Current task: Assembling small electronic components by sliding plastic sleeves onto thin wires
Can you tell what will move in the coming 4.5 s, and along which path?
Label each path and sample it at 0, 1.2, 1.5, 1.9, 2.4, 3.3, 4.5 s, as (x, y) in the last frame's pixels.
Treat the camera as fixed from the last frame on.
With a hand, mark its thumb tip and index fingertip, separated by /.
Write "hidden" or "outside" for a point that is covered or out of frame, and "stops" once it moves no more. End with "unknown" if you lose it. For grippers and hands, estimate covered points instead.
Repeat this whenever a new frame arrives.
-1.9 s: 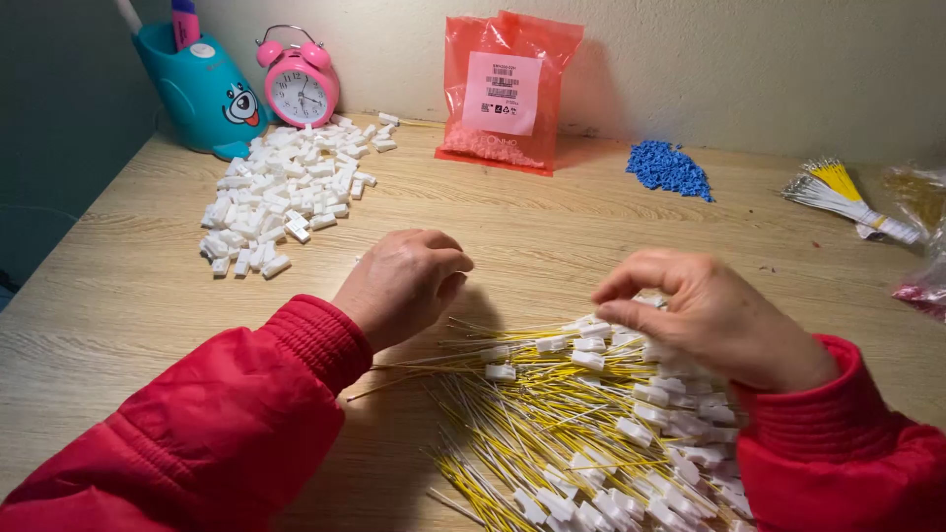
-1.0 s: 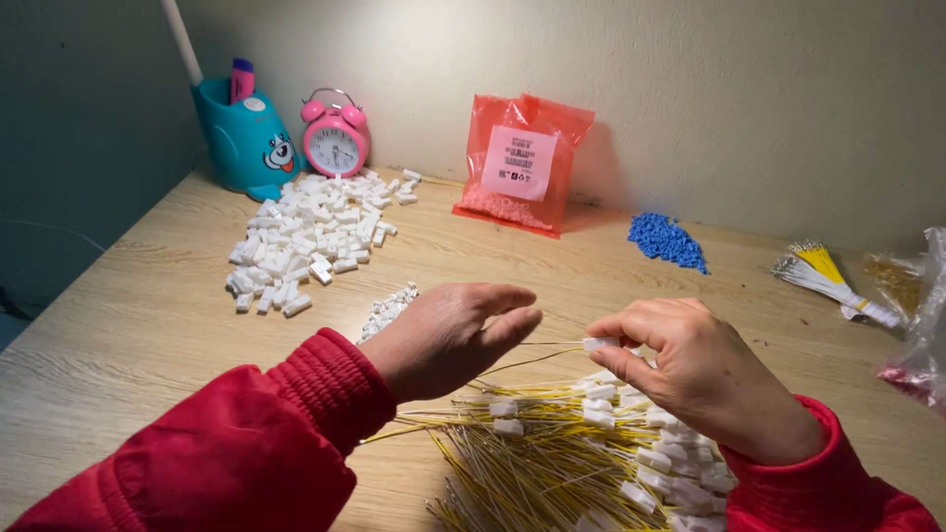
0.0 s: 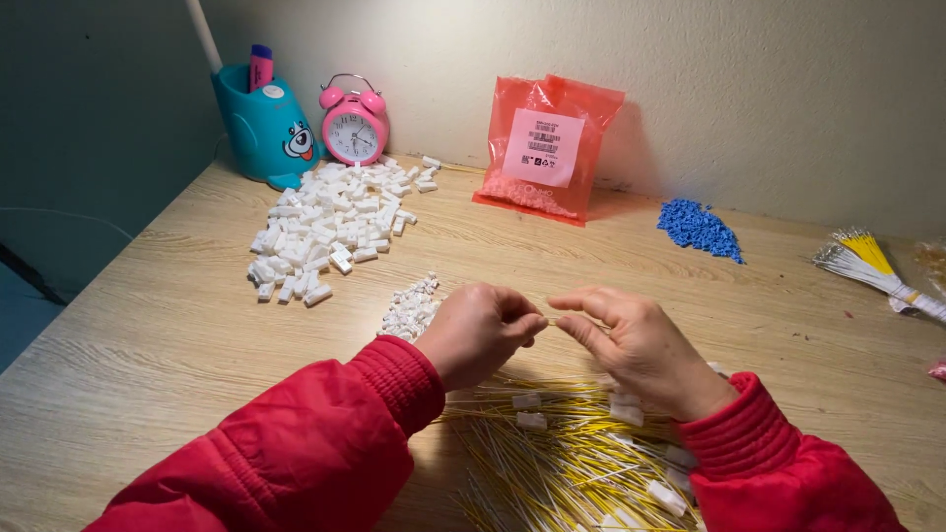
left hand: (540, 321)/(540, 324) (539, 323)/(539, 322) (533, 320)/(534, 316) (541, 325)/(540, 322) (542, 320)/(542, 328) (541, 316)/(542, 321) (458, 315)/(447, 315)
right hand: (560, 319)/(547, 306) (557, 329)/(547, 331) (565, 320)/(554, 324) (563, 321)/(554, 325) (560, 329)/(550, 333) (561, 320)/(554, 329) (571, 327)/(564, 331)

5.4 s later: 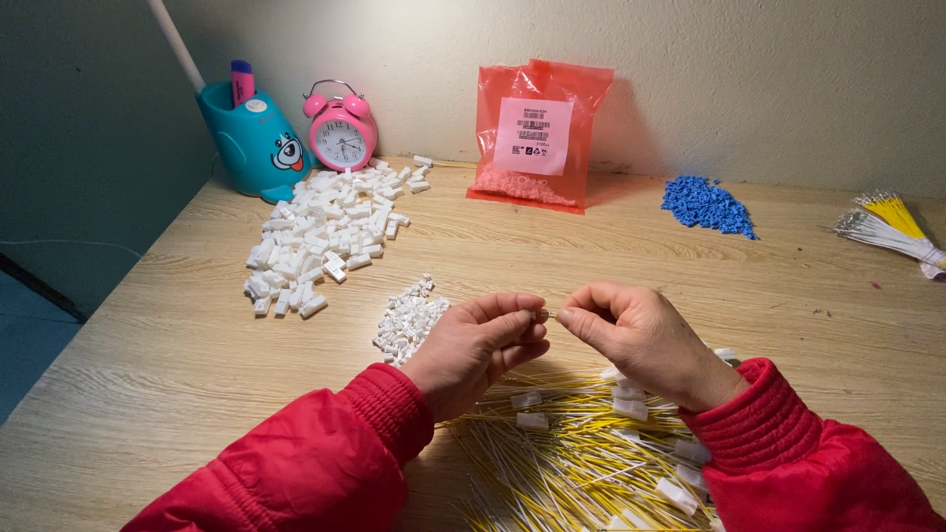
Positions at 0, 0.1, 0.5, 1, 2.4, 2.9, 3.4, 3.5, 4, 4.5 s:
yellow and white wire pair with white plug: (556, 315) (553, 317) (555, 322) (553, 328) (559, 320) (546, 289) (538, 273) stops
small white plastic connector sleeve: hidden (536, 317) (536, 323) (538, 328) (551, 320) (502, 276) (479, 281) stops
yellow and white wire pair with white plug: (488, 405) (488, 405) (488, 405) (488, 405) (488, 405) (488, 405) (488, 405) (488, 405) (509, 412) (519, 391)
left hand: (531, 317)/(539, 304) (530, 318)/(539, 306) (528, 326)/(525, 302) (531, 331)/(527, 304) (547, 319)/(534, 295) (502, 274)/(490, 257) (502, 377)/(511, 359) (508, 403)/(511, 382) (514, 416)/(507, 404) (535, 383)/(537, 384)
right hand: (566, 318)/(560, 327) (564, 322)/(558, 330) (562, 326)/(559, 336) (561, 334)/(562, 343) (565, 322)/(562, 331) (584, 322)/(577, 320) (542, 405)/(540, 395) (540, 410)/(538, 396) (538, 411)/(547, 398) (556, 391)/(561, 384)

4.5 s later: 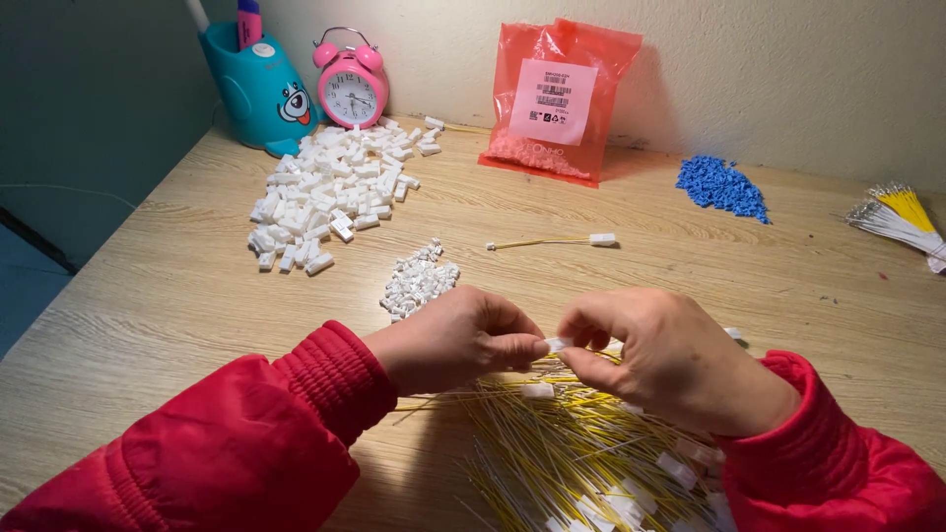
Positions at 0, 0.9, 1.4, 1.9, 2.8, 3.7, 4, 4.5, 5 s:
yellow and white wire pair with white plug: (548, 346) (572, 295) (549, 298) (565, 296) stops
left hand: (546, 349)/(545, 351) (500, 303)/(489, 324) (538, 307)/(539, 308) (519, 303)/(521, 284) (539, 303)/(536, 295) (538, 295)/(537, 293) (536, 294)/(533, 287) (538, 293)/(539, 295) (534, 290)/(539, 287)
right hand: (565, 358)/(571, 351) (656, 304)/(657, 308) (552, 306)/(531, 297) (566, 297)/(559, 306) (569, 297)/(562, 300) (569, 296)/(562, 305) (570, 292)/(564, 304) stops

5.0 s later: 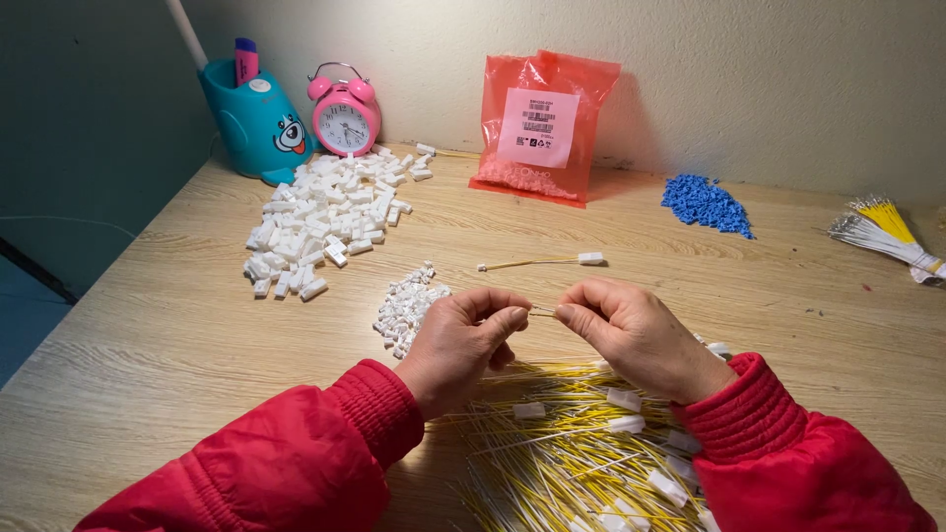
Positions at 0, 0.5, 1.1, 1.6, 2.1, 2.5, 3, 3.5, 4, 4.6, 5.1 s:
small white plastic connector sleeve: hidden hidden hidden hidden (482, 286) (530, 314) (528, 320) stops
left hand: (526, 311)/(530, 307) (529, 314)/(530, 313) (488, 258)/(488, 243) (453, 294)/(445, 285) (476, 290)/(484, 280) (528, 318)/(539, 307) (526, 320)/(540, 314) (527, 323)/(540, 317) (526, 320)/(532, 296) (535, 322)/(533, 298) (527, 321)/(531, 301)
right hand: (561, 308)/(556, 322) (555, 322)/(553, 332) (566, 315)/(560, 322) (563, 319)/(559, 328) (562, 319)/(557, 327) (560, 323)/(559, 331) (555, 327)/(557, 332) (557, 327)/(561, 335) stops

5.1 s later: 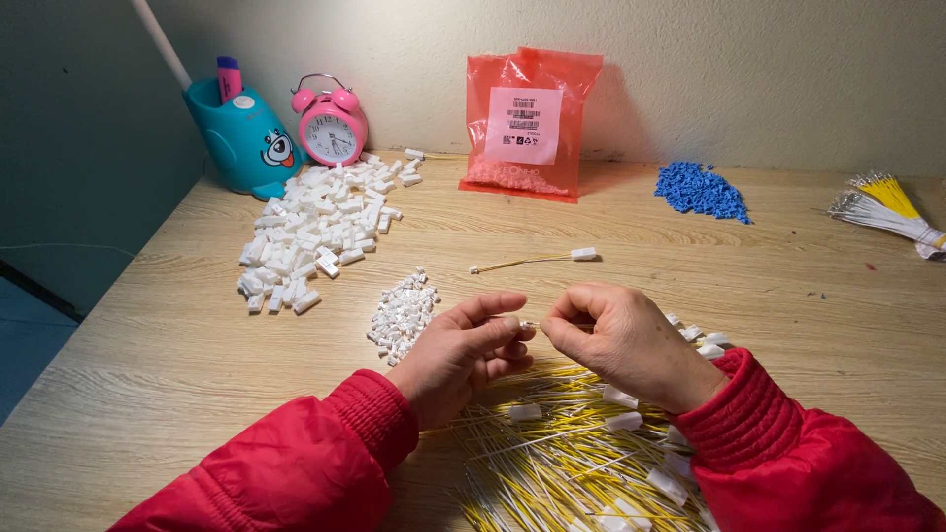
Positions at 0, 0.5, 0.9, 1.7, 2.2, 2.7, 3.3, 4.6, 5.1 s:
yellow and white wire pair with white plug: (538, 325) (538, 325) (539, 326) (539, 327) (542, 323) (553, 343) (536, 323) (490, 242) (510, 265)
small white plastic connector sleeve: (523, 324) (524, 324) (524, 324) (529, 326) (531, 321) (537, 336) (522, 317) hidden (479, 272)
yellow and white wire pair with white plug: hidden hidden hidden hidden hidden hidden hidden (528, 316) (519, 290)
left hand: (518, 323)/(523, 302) (517, 320)/(522, 301) (515, 323)/(518, 302) (524, 321)/(521, 297) (526, 317)/(524, 294) (537, 341)/(530, 306) (523, 325)/(510, 291) (466, 248)/(472, 221) (494, 295)/(502, 286)
right hand: (548, 330)/(554, 339) (548, 329)/(554, 338) (547, 331)/(552, 338) (548, 332)/(553, 339) (552, 329)/(552, 335) (564, 350)/(566, 361) (551, 333)/(549, 339) (563, 323)/(559, 317) (504, 289)/(519, 295)

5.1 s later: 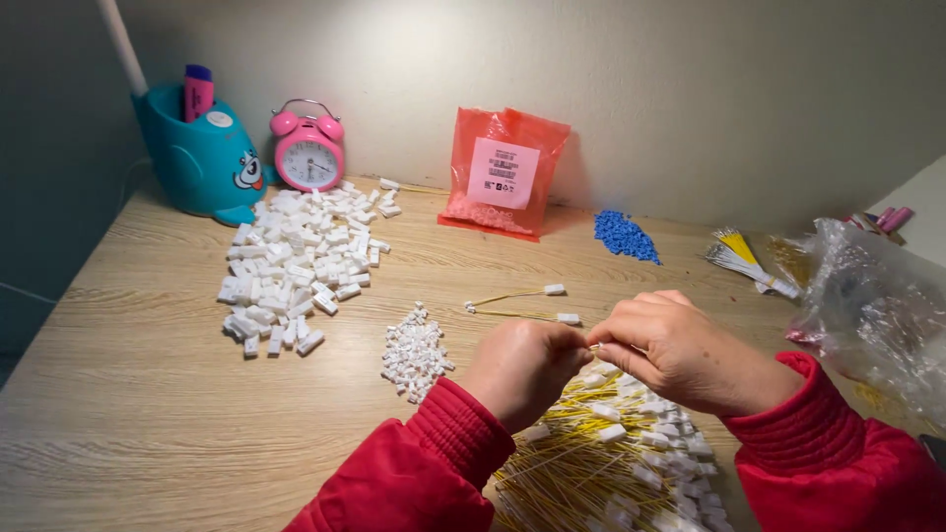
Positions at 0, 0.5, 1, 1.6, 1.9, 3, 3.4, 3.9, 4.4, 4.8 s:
yellow and white wire pair with white plug: (591, 350) (605, 350) (558, 360) stops
left hand: (585, 359)/(585, 349) (550, 354)/(551, 369) (560, 368)/(554, 371) (559, 363)/(552, 357) (559, 359)/(552, 358) (562, 364)/(554, 361) (563, 364)/(559, 361) (561, 363)/(553, 359) (560, 357)/(555, 359) (561, 356)/(553, 358)
right hand: (592, 353)/(598, 358) (671, 345)/(648, 354) (570, 365)/(557, 365) (577, 361)/(572, 363) stops

